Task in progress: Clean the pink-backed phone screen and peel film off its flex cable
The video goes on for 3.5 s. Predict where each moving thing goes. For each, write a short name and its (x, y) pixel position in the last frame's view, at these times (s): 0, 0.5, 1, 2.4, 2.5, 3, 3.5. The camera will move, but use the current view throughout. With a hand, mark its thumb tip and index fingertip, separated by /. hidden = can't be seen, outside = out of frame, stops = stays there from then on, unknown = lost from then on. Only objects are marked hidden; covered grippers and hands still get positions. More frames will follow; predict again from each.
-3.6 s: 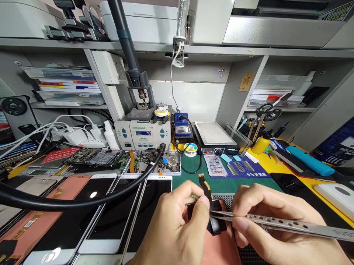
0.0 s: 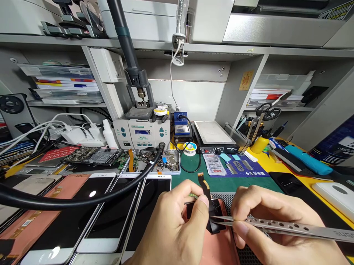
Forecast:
pink-backed phone screen with flex cable: (216, 247) (216, 246) (216, 245) (215, 244) (215, 244) (224, 246) (223, 256)
perforated metal tweezers: (279, 227) (279, 225) (278, 225) (267, 209) (265, 207) (267, 196) (264, 198)
left hand: (211, 194)/(207, 213) (211, 192)/(207, 212) (211, 195)/(207, 215) (205, 185)/(207, 199) (205, 185)/(207, 197) (216, 198)/(214, 210) (214, 201)/(214, 212)
right hand: (232, 219)/(241, 234) (232, 220)/(240, 234) (232, 221)/(240, 236) (220, 209)/(222, 216) (220, 209)/(223, 215) (223, 200)/(229, 205) (220, 201)/(228, 213)

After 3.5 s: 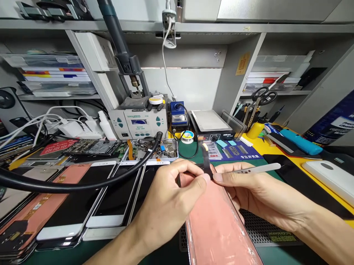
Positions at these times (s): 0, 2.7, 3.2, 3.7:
pink-backed phone screen with flex cable: (213, 219) (203, 207) stops
perforated metal tweezers: (252, 170) hidden hidden (238, 211)
left hand: (207, 177)/(207, 186) (202, 169)/(198, 189) stops

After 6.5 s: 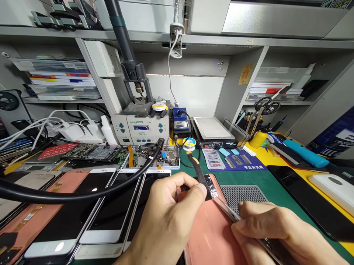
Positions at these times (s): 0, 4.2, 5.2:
pink-backed phone screen with flex cable: (208, 230) (207, 187) (231, 173)
perforated metal tweezers: hidden (273, 181) (299, 162)
left hand: (204, 183)/(200, 206) (175, 158)/(180, 157) (238, 201)/(228, 199)

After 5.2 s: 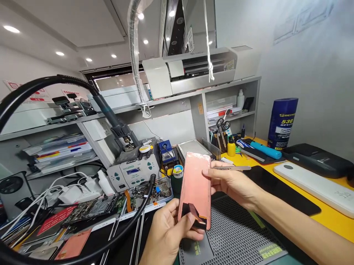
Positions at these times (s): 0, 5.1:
pink-backed phone screen with flex cable: (196, 190) (178, 225)
perforated metal tweezers: (231, 169) (214, 219)
left hand: (199, 210)/(200, 211) (171, 195)/(170, 190)
right hand: (203, 171)/(205, 173) (207, 211)/(204, 206)

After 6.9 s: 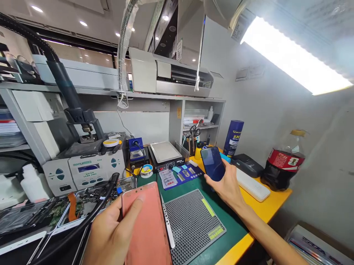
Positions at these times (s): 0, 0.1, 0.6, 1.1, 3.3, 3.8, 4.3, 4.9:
black smartphone: (213, 164) (214, 165) (211, 177) (212, 173) (214, 176) (214, 177) (218, 182) (213, 183)
right hand: (210, 170)/(219, 157) (211, 169)/(215, 160) (211, 171)/(205, 170) (222, 160)/(207, 166) (215, 167)/(208, 168) stops

